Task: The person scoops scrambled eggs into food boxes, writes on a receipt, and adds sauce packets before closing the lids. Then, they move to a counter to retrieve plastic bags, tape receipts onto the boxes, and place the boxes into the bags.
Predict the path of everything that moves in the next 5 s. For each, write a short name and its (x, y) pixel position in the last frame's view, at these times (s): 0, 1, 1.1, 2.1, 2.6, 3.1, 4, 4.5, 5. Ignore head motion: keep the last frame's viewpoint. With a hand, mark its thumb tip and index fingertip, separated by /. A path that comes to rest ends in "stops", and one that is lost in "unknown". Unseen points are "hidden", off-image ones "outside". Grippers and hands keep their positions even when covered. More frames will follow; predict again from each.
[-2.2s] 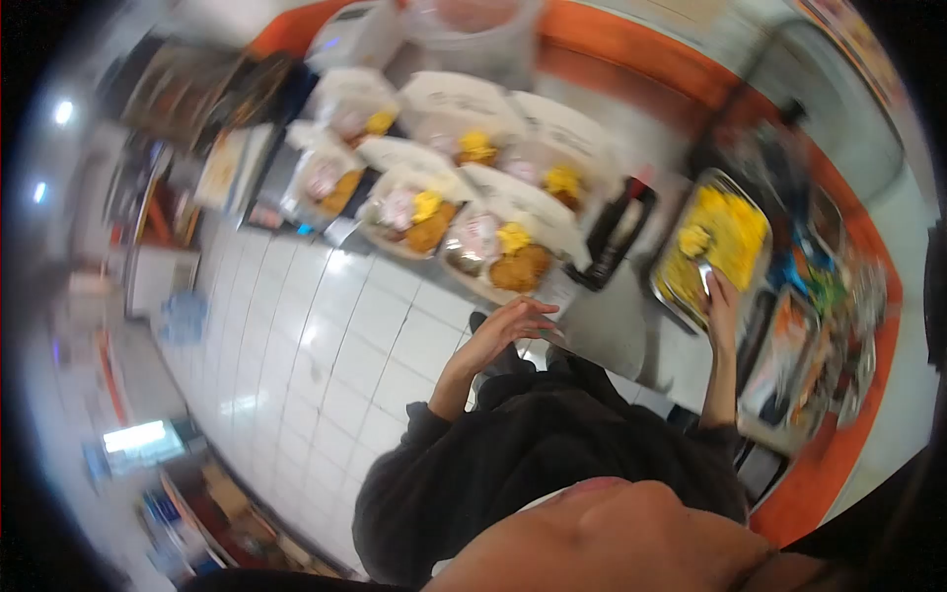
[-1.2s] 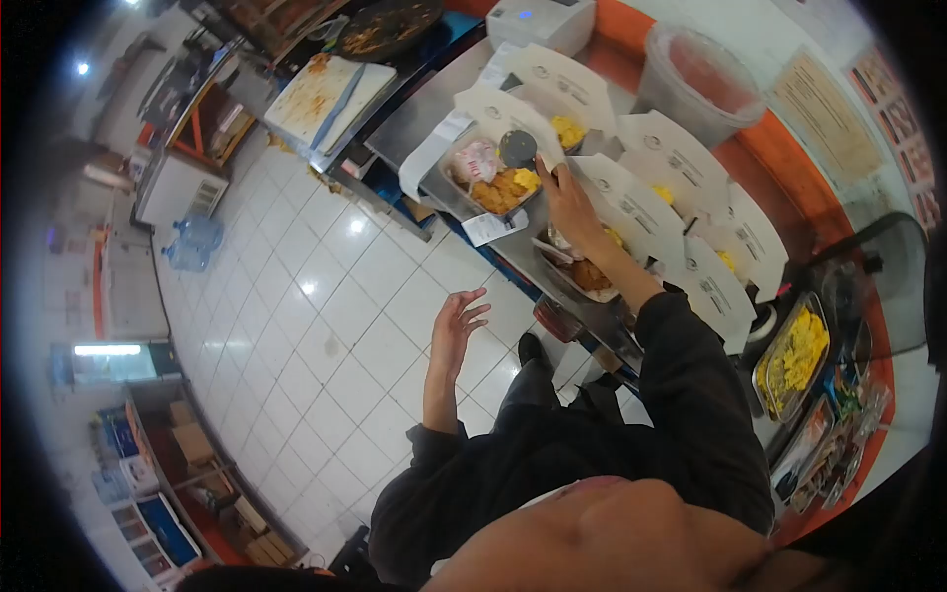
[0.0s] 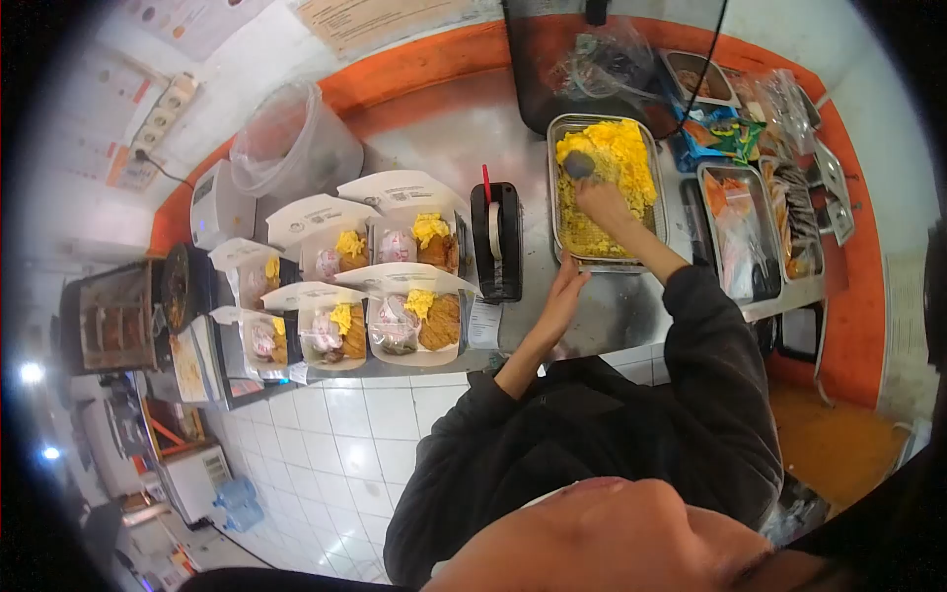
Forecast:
gray serving spoon: (579, 167) (439, 211) (357, 276) (433, 180) (615, 232) stops
black mesh food cover: (610, 52) (610, 52) (610, 52) (610, 52) (610, 52) (604, 26) (609, 186) stops
red pen: (487, 182) (487, 182) (487, 182) (487, 182) (487, 182) (487, 182) (496, 173) (503, 354) (509, 357)
left hand: (586, 267)/(567, 243) (517, 330)/(537, 314) (482, 352)/(506, 339) (417, 362)/(447, 363) (576, 275)/(585, 271) (570, 263)/(585, 269) (492, 356)/(488, 342) (493, 384)/(485, 346) (490, 387)/(488, 354)
right hand: (587, 188)/(587, 184) (458, 239)/(447, 236) (373, 292)/(364, 290) (443, 222)/(437, 212) (601, 91)/(598, 59) outside (485, 183)/(492, 166) (492, 334)/(498, 337) (488, 337)/(495, 339)

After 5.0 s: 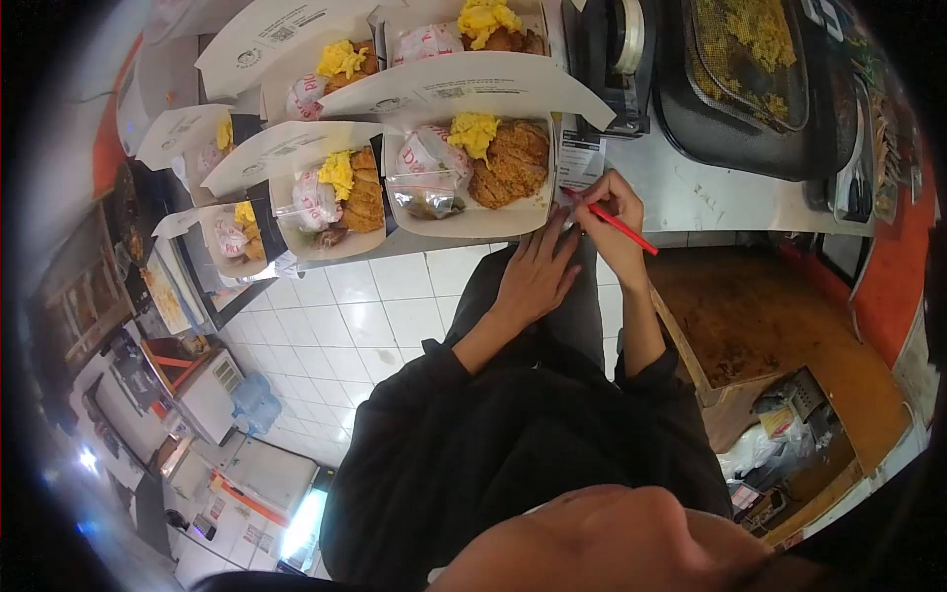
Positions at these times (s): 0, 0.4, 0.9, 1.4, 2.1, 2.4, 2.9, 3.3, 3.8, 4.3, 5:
red pen: (613, 222) (630, 223) (627, 224) (625, 229) (693, 20) outside outside stops
clear sauce packet: (329, 237) (329, 237) (329, 237) (329, 237) (329, 237) (329, 237) (316, 236) (282, 255) (840, 221) hidden hidden
clear sauce packet: (429, 198) (429, 198) (429, 198) (429, 198) (429, 198) (429, 198) (442, 196) (468, 212) (868, 215) (881, 201) hidden
right hand: (583, 190)/(596, 195) (594, 193)/(608, 199) (591, 199)/(604, 203) (588, 205)/(602, 209) outside outside (436, 191)/(449, 173) (518, 239)/(525, 223) (893, 222)/(890, 221) (902, 212)/(895, 199) outside

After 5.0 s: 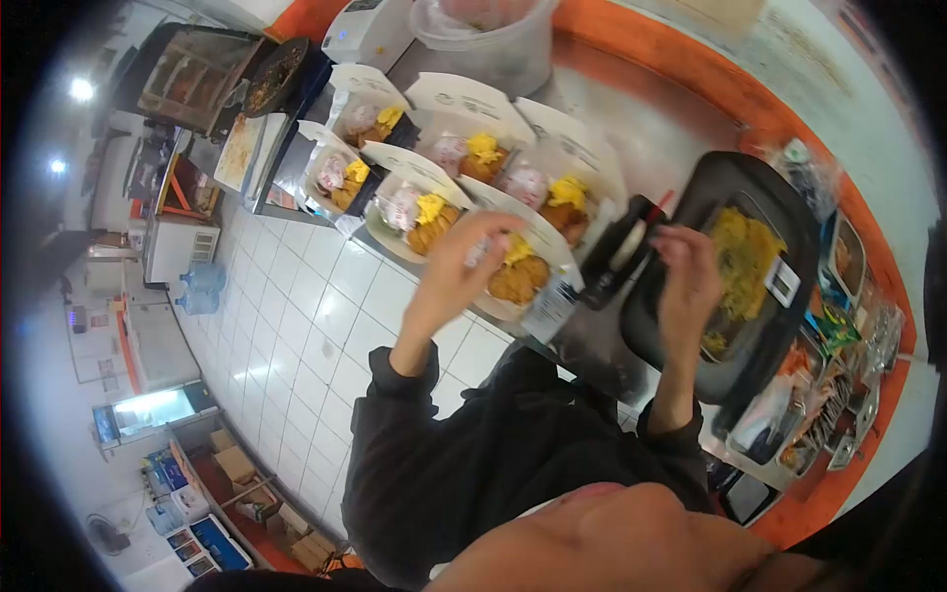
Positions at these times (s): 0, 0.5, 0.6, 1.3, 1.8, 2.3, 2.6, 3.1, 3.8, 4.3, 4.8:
clear sauce packet: hidden (417, 153) (424, 161) (427, 162) (390, 105) (390, 172) (535, 206) (811, 435) hidden hidden hidden
clear sauce packet: hidden hidden hidden (498, 201) (501, 203) (658, 206) (812, 391) (809, 412) hidden hidden hidden
left hand: (509, 243)/(517, 222) (410, 142)/(408, 138) (420, 147)/(422, 139) (412, 150)/(434, 131) (370, 116)/(375, 88) (360, 180)/(359, 156) (540, 216)/(563, 192) (810, 423)/(825, 423) (811, 445)/(819, 443) (817, 438)/(819, 437) (814, 436)/(821, 436)
right hand: (682, 237)/(673, 230) (487, 229)/(495, 229) (494, 219)/(502, 213) (521, 210)/(520, 189) (522, 212)/(529, 198) (684, 230)/(716, 237) (809, 404)/(817, 412) (817, 422)/(826, 431) (802, 447)/(809, 448) (808, 454)/(818, 454) (808, 456)/(812, 459)

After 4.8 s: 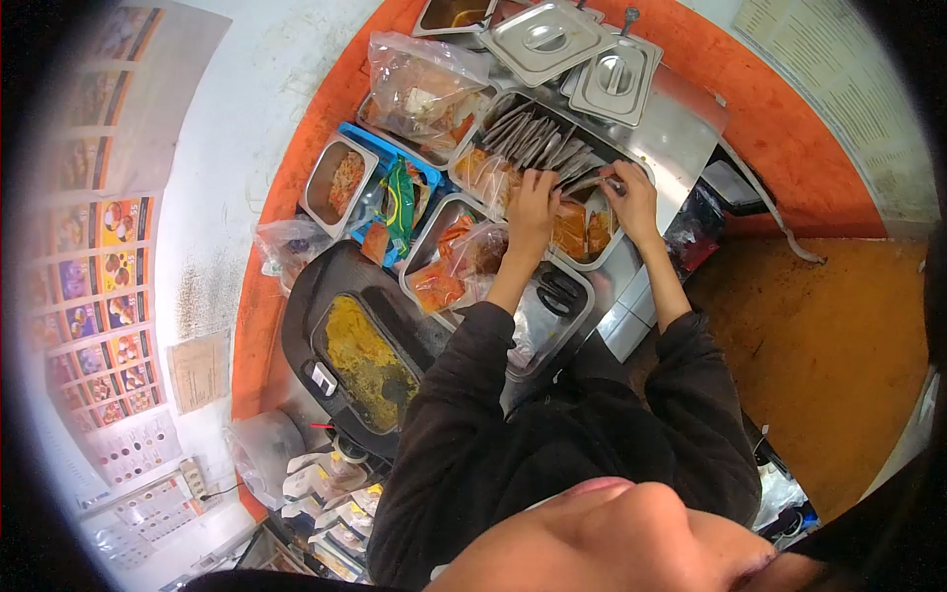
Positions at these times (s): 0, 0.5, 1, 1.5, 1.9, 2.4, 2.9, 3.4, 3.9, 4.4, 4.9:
orange katsu meal box: (376, 499) (376, 499) (376, 499) (376, 499) (376, 499) (376, 499) (376, 499) (376, 499) (376, 499) (391, 499) (405, 485)
dark brown sauce packet: hidden hidden (509, 263) (466, 500) (423, 553) (409, 538) (366, 534) (366, 521) stops
dark brown sauce packet: hidden (614, 181) (613, 158) (383, 482) (374, 520) (308, 487) (336, 540) (298, 520) (387, 506) (416, 498) hidden
left hand: (558, 189)/(556, 175) (575, 182)/(579, 170) (489, 281)/(484, 276) (447, 509)/(452, 501) (406, 561)/(411, 558) (394, 544)/(395, 538) (353, 536)/(351, 532) (361, 524)/(352, 521) (325, 509)/(313, 506) (365, 515)/(361, 511) (377, 502)/(365, 495)
right hand: (602, 182)/(607, 171) (608, 180)/(613, 171) (616, 160)/(619, 148) (384, 470)/(377, 474) (370, 515)/(366, 511) (309, 488)/(306, 485) (339, 538)/(328, 534) (295, 519)/(293, 516) (382, 502)/(382, 499) (409, 496)/(409, 490) (397, 497)/(395, 481)

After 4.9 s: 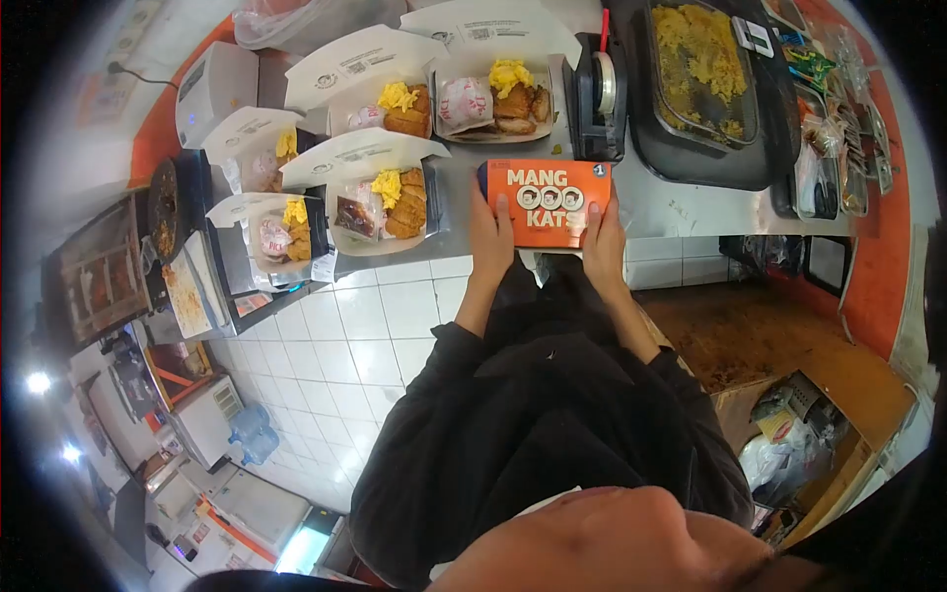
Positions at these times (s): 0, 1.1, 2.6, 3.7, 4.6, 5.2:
orange katsu meal box: (547, 203) (548, 205) (522, 204) stops
left hand: (508, 188)/(483, 166) (531, 246)/(551, 187) (518, 239)/(536, 194) (508, 262)/(526, 216) (459, 327)/(463, 312) (465, 291)/(468, 279)
right hand: (599, 202)/(614, 178) (581, 233)/(567, 191) (612, 162)/(605, 165) (545, 279)/(537, 252) (524, 324)/(518, 314) (564, 98)/(566, 88)

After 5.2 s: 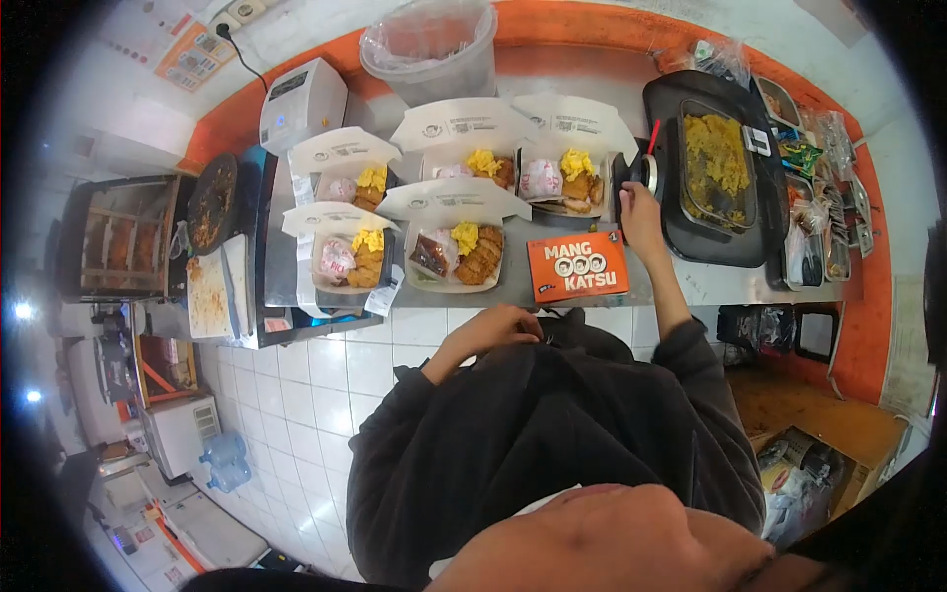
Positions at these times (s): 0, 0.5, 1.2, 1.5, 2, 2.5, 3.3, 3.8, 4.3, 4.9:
orange katsu meal box: (564, 178) (576, 168) (579, 250) (580, 241) (588, 245) (581, 269) (580, 274) (582, 265) (593, 261) (591, 256)
left hand: (532, 329)/(533, 320) (561, 298)/(579, 268) (524, 245)/(513, 227) (531, 206)/(507, 167) (597, 239)/(596, 204) (557, 265)/(529, 235) (558, 277)/(556, 238) (554, 304)/(584, 260) (590, 294)/(608, 253) (587, 290)/(606, 247)
right hand: (624, 186)/(624, 179) (623, 159)/(633, 162) (636, 239)/(641, 230) (578, 282)/(577, 264) (596, 288)/(587, 270) (621, 260)/(629, 241) (621, 274)/(632, 235) (621, 282)/(608, 258) (648, 216)/(647, 215) (657, 260)/(657, 267)

